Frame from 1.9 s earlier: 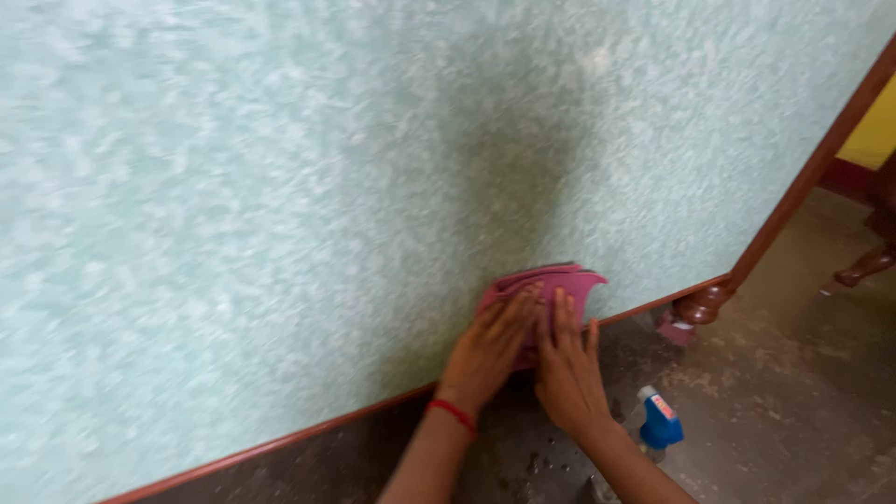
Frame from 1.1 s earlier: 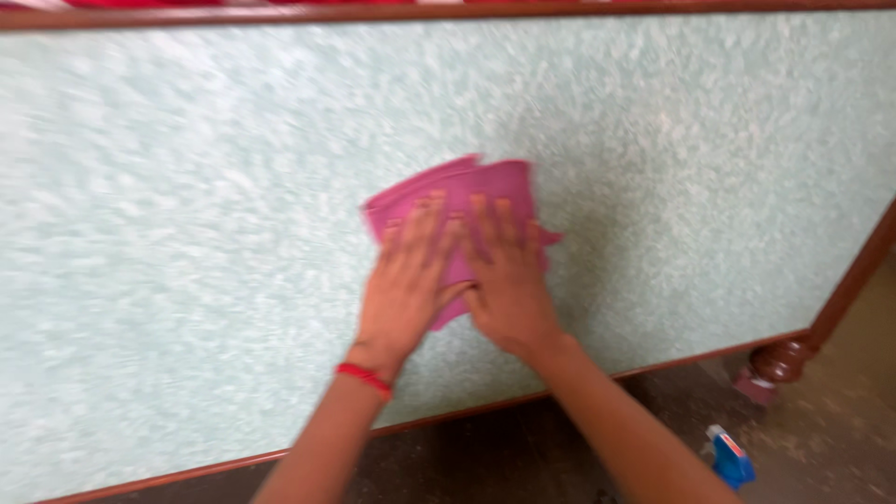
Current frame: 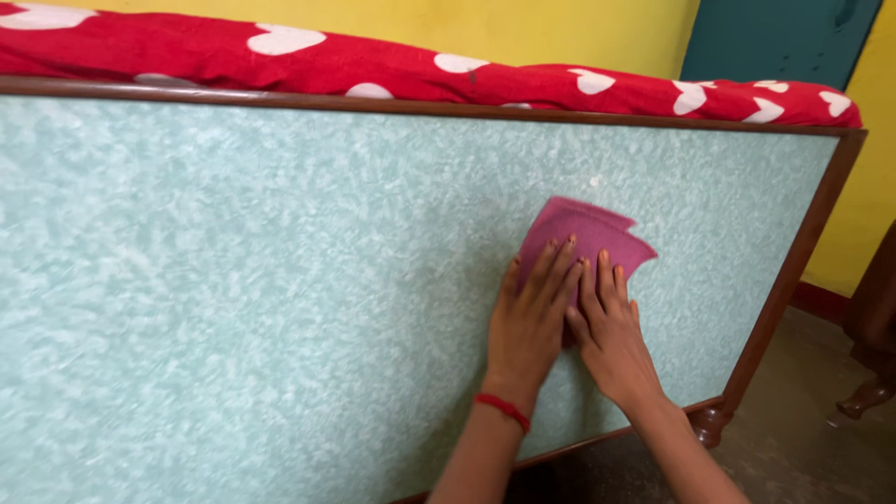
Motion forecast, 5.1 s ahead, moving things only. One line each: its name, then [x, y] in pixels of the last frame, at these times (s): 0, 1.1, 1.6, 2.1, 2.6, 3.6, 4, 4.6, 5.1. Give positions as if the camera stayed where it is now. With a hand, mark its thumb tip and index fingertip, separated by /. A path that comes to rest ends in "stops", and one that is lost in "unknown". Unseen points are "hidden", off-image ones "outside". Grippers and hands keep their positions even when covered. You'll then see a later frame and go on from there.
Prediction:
folded pink cloth: [580, 260] [334, 262] [460, 329] [222, 306] [180, 357] [304, 386] [243, 431] [426, 429] [489, 433]
left hand: [565, 304]/[577, 255] [350, 299]/[325, 246] [445, 370]/[447, 317] [236, 349]/[211, 300] [208, 390]/[169, 351] [299, 435]/[286, 386] [261, 476]/[231, 424] [421, 473]/[420, 423] [478, 474]/[493, 429]
right hand: [570, 310]/[584, 263] [357, 326]/[347, 270] [443, 394]/[466, 330] [233, 369]/[221, 315] [206, 413]/[183, 364] [311, 434]/[303, 380] [259, 468]/[230, 422] [435, 471]/[432, 415] [517, 503]/[513, 421]

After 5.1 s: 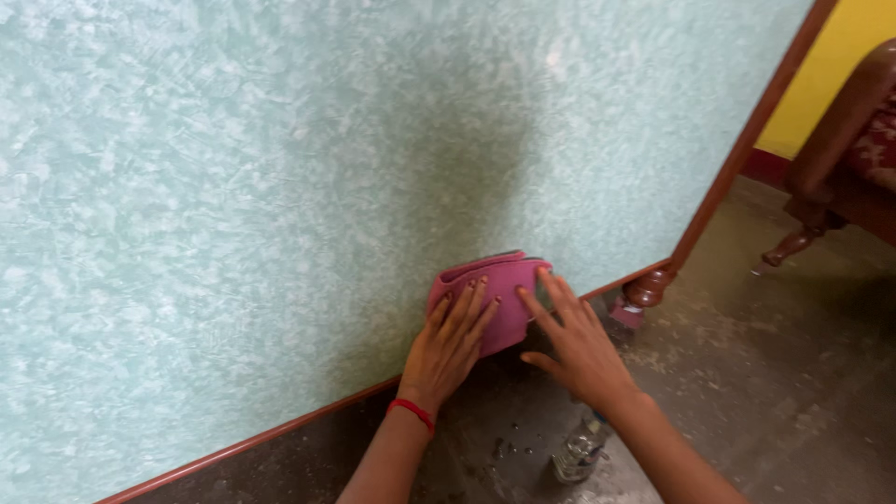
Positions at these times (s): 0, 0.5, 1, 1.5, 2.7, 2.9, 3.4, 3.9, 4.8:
folded pink cloth: [489, 301] [486, 303] [499, 283] [541, 126] [672, 63] [702, 64] [722, 88] [682, 167] [523, 204]
clear spray bottle with blue trigger: [588, 438] [590, 436] [632, 361] [849, 137] outside outside outside [881, 190] [775, 203]
left hand: [481, 341]/[494, 296] [473, 329]/[517, 300] [517, 323]/[536, 276] [578, 183]/[599, 104] [701, 117]/[729, 35] [729, 117]/[758, 36] [750, 135]/[771, 62] [701, 209]/[722, 150] [567, 232]/[545, 177]
right hand: [526, 358]/[518, 284] [599, 428]/[601, 369] [643, 304]/[642, 287] [734, 78]/[725, 86] [879, 22]/[876, 31] [878, 22]/[879, 33] [840, 73]/[833, 81] [800, 155]/[796, 161] [673, 158]/[673, 167]

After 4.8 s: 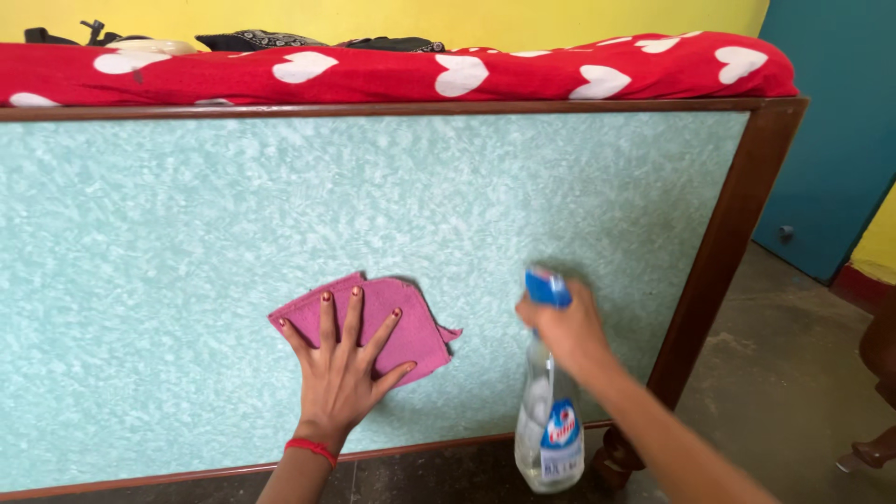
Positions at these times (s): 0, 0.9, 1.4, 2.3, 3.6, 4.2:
folded pink cloth: [364, 333] [616, 302] [600, 363] [350, 263] [637, 257] [290, 318]
clear spray bottle with blue trigger: [549, 392] [710, 470] outside outside stops
left hand: [414, 365]/[395, 308] [640, 355]/[658, 296] [605, 412]/[640, 361] [392, 294]/[344, 243] [629, 303]/[634, 262] [296, 389]/[296, 348]
right hand: [523, 306]/[530, 314] [686, 404]/[687, 401] [679, 485]/[672, 458] [391, 287]/[385, 243] [641, 291]/[651, 263] [288, 365]/[274, 318]

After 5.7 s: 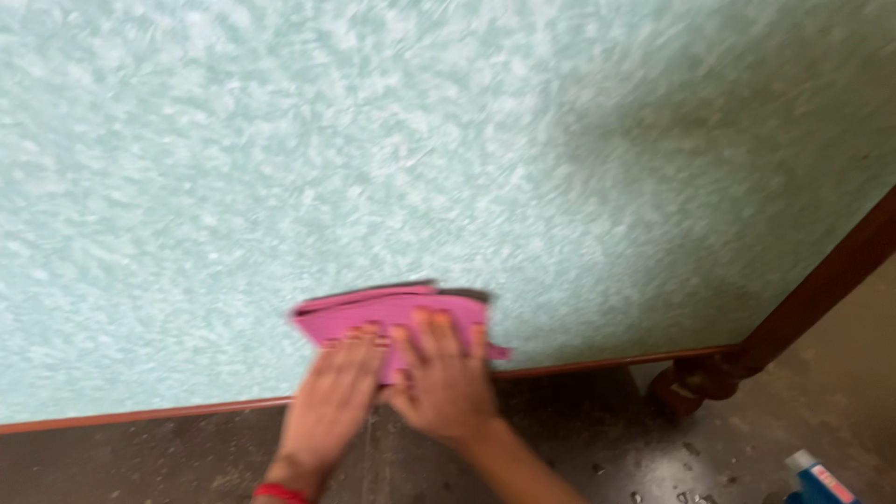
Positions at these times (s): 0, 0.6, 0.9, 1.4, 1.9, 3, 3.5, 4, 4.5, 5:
folded pink cloth: [398, 330] [504, 312] [746, 320] [513, 276] [202, 284] outside [280, 37] outside outside [179, 238]
left hand: [364, 384]/[371, 337] [509, 368]/[487, 306] [689, 354]/[731, 298] [507, 360]/[491, 255] [270, 362]/[170, 275] [735, 131]/outside [398, 182]/[249, 8] [819, 184]/outside [638, 176]/outside [267, 311]/[160, 232]
right hand: [390, 377]/[405, 322] [518, 355]/[519, 305] [721, 361]/[772, 298] [507, 325]/[523, 243] [231, 337]/[182, 260] [754, 62]/outside [364, 145]/[302, 6] [856, 187]/outside [658, 101]/outside [238, 327]/[177, 233]

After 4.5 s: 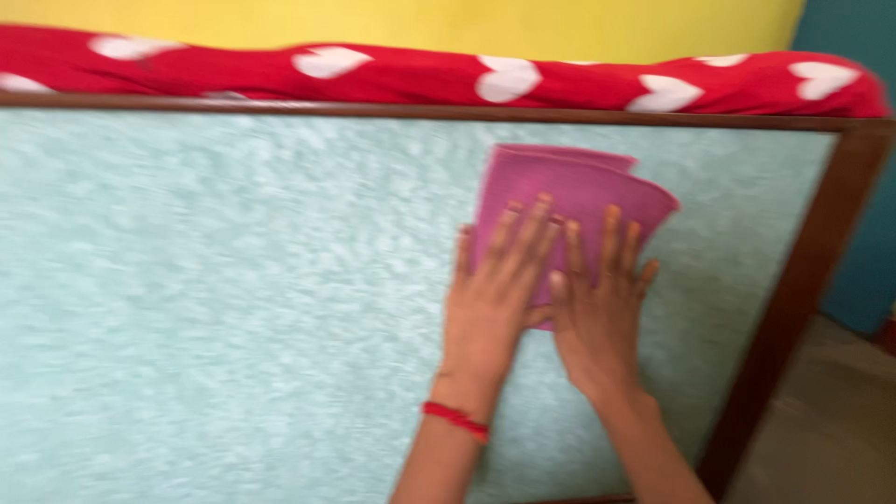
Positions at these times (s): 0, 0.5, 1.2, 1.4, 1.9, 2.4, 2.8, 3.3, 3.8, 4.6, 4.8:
folded pink cloth: [566, 227] [276, 352] [592, 306] [671, 332] [732, 293] [661, 360] [424, 320] [373, 362] [618, 361] [343, 433] [311, 448]
left hand: [549, 315]/[553, 219] [314, 407]/[266, 348] [583, 369]/[591, 298] [652, 387]/[676, 327] [685, 349]/[706, 289] [605, 407]/[643, 353] [430, 396]/[397, 312] [389, 429]/[351, 350] [580, 395]/[605, 345] [357, 494]/[319, 431] [325, 502]/[279, 443]
right hand: [553, 277]/[571, 223] [306, 413]/[284, 348] [592, 371]/[609, 304] [652, 386]/[686, 329] [700, 344]/[746, 288] [632, 405]/[673, 351] [414, 367]/[437, 304] [390, 405]/[378, 348] [613, 403]/[627, 342] [358, 478]/[317, 426] [319, 473]/[276, 434]

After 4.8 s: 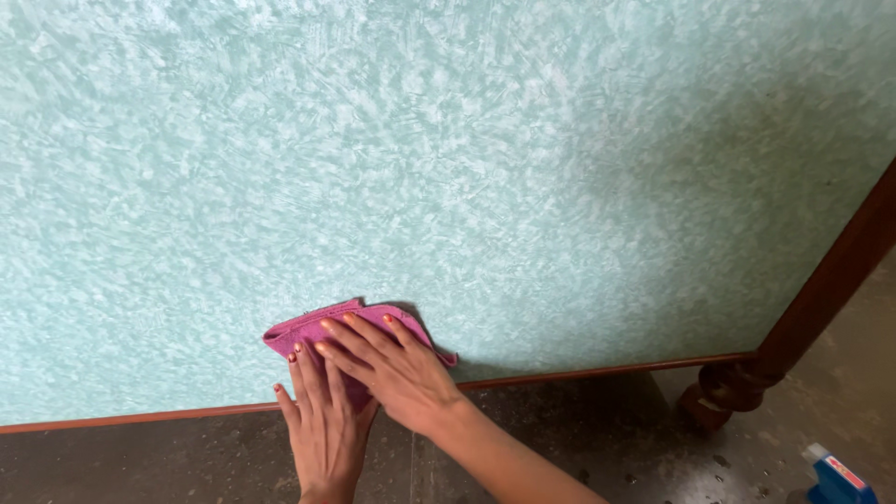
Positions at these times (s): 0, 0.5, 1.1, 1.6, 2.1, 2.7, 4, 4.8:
folded pink cloth: [356, 350] [601, 334] [735, 332] [488, 345] [361, 370] [677, 350] [578, 346] [615, 311]
left hand: [377, 396]/[325, 345] [548, 367]/[585, 323] [679, 371]/[730, 323] [461, 390]/[466, 334] [364, 411]/[326, 352] [620, 371]/[654, 332] [544, 384]/[544, 325] [571, 374]/[585, 301]
right hand: [366, 373]/[317, 339] [586, 371]/[610, 312] [686, 371]/[753, 319] [471, 390]/[475, 330] [410, 390]/[348, 356] [643, 398]/[667, 338] [571, 389]/[565, 336] [578, 361]/[604, 295]

